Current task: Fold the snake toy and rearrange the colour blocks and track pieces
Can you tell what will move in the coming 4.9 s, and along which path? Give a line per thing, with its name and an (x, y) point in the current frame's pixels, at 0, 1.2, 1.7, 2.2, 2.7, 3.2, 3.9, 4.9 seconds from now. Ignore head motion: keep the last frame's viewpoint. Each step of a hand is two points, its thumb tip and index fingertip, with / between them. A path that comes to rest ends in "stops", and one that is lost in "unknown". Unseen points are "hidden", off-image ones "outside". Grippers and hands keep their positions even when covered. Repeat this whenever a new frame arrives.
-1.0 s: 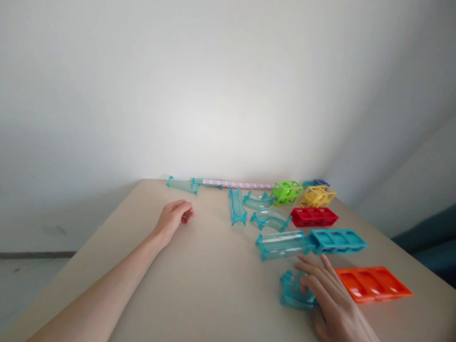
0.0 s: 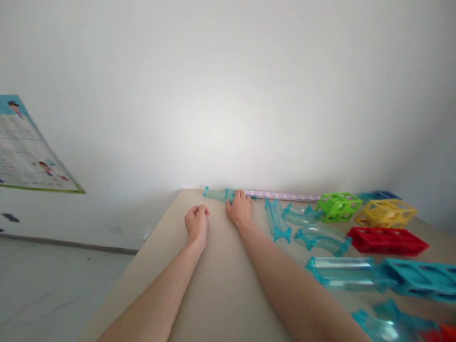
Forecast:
straight translucent teal track piece: (218, 196) (201, 211) (205, 215) (220, 218) (224, 215) (220, 207) (227, 212) (226, 214)
straight translucent teal track piece: (241, 194) (230, 202) (236, 227) (234, 214) (242, 212) (242, 211) (235, 212) (233, 214)
left hand: (204, 207)/(207, 211) (205, 212)/(202, 206) (210, 220)/(201, 220) (215, 225)/(211, 221) (217, 224)/(215, 216) (224, 208)/(220, 213) (229, 213)/(224, 218) (229, 213)/(223, 219)
right hand: (230, 201)/(235, 192) (213, 211)/(218, 216) (239, 236)/(239, 224) (238, 220)/(236, 210) (245, 220)/(242, 218) (240, 220)/(240, 209) (234, 222)/(236, 215) (232, 224)/(233, 218)

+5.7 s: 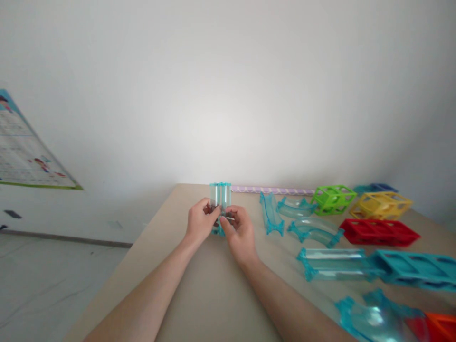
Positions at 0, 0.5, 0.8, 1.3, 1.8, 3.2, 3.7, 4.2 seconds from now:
straight translucent teal track piece: (217, 207) (223, 208) (225, 208) (218, 208) (221, 218) (290, 288) stops
straight translucent teal track piece: (226, 207) (225, 208) (226, 208) (220, 208) (222, 218) (292, 288) stops
purple and white snake toy: (274, 190) (274, 190) (274, 190) (274, 190) (274, 190) hidden (216, 174) (174, 236)
left hand: (222, 207)/(216, 212) (226, 208)/(227, 208) (221, 202)/(227, 211) (219, 198)/(225, 206) (211, 195)/(226, 199) (207, 197)/(213, 202) (208, 196)/(214, 199) (192, 197)/(199, 188)
right hand: (223, 217)/(225, 212) (226, 215)/(225, 216) (227, 216)/(227, 217) (211, 230)/(221, 214) (220, 236)/(223, 218) unknown

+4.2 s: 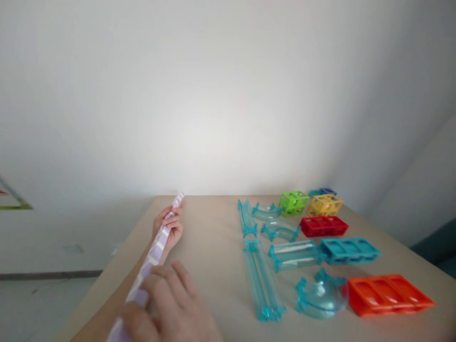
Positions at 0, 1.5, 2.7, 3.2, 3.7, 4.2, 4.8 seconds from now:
purple and white snake toy: (158, 246) (179, 242) (185, 216) (205, 201) (173, 190) (140, 203) (179, 212)
left hand: (173, 208)/(181, 199) (178, 209)/(188, 208) (174, 204)/(193, 210) (172, 217)/(188, 239) (168, 202)/(197, 222) (169, 205)/(173, 233) (171, 203)/(187, 209)
right hand: (135, 312)/(134, 306) (170, 299)/(181, 270) (191, 250)/(174, 270) (170, 283)/(164, 295) (194, 254)/(184, 265) unknown

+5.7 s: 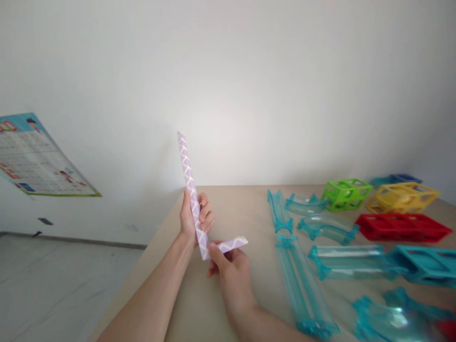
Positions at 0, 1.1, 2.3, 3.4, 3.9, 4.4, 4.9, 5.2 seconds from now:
purple and white snake toy: (195, 207) (205, 191) (209, 180) (226, 180) (226, 189) (260, 209) (267, 206) (294, 212)
left hand: (188, 191)/(203, 205) (200, 197)/(215, 211) (205, 206)/(218, 219) (211, 205)/(219, 223) (219, 204)/(227, 224) (226, 239)/(235, 254) (229, 250)/(235, 248) (234, 238)/(238, 237)
right hand: (211, 243)/(210, 247) (217, 235)/(221, 229) (222, 233)/(225, 236) (225, 231)/(226, 224) (228, 228)/(233, 223) (250, 219)/(248, 208) (247, 219)/(247, 221) (245, 219)/(251, 216)

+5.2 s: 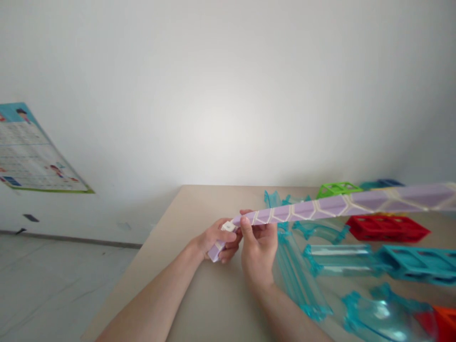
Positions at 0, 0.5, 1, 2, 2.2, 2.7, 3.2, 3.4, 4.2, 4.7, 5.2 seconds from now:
purple and white snake toy: (292, 212) (293, 225) (294, 229) (291, 223) (293, 224) (290, 232) (259, 215) (266, 215) (280, 214) (292, 219) (294, 239)
left hand: (234, 236)/(237, 235) (230, 223)/(240, 228) (232, 223)/(239, 231) (232, 216)/(238, 233) (234, 212)/(239, 227) (228, 212)/(228, 229) (233, 223)/(235, 239) (232, 218)/(231, 234) (225, 213)/(232, 211) (230, 211)/(236, 217) (228, 207)/(231, 219)
right hand: (245, 218)/(251, 215) (244, 216)/(244, 214) (243, 215)/(242, 217) (248, 213)/(248, 213) (246, 215)/(246, 215) (238, 221)/(242, 221) (251, 213)/(245, 236) (256, 215)/(244, 221) (245, 216)/(240, 232) (241, 217)/(236, 229) (239, 220)/(238, 221)

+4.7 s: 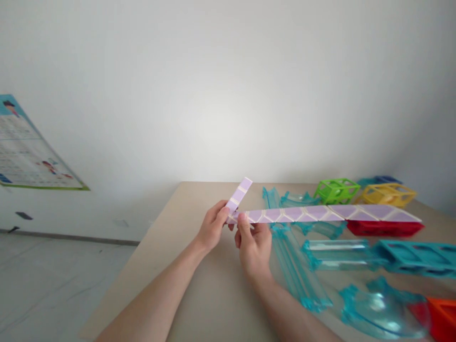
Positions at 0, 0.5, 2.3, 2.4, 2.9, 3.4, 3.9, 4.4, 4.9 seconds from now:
purple and white snake toy: (292, 215) (293, 235) (290, 247) (292, 242) (293, 236) (285, 234) (281, 219) (270, 216) (271, 218)
left hand: (229, 207)/(235, 213) (228, 203)/(230, 215) (226, 204)/(228, 216) (226, 204)/(228, 217) (230, 207)/(237, 211) (227, 205)/(232, 199) (221, 201)/(226, 197) (225, 200)/(234, 211) (224, 202)/(232, 209)
right hand: (241, 213)/(235, 225) (239, 215)/(237, 217) (233, 216)/(237, 223) (232, 216)/(236, 222) (239, 211)/(240, 224) (236, 213)/(236, 219) (245, 210)/(241, 230) (246, 209)/(240, 222) (240, 210)/(236, 226)

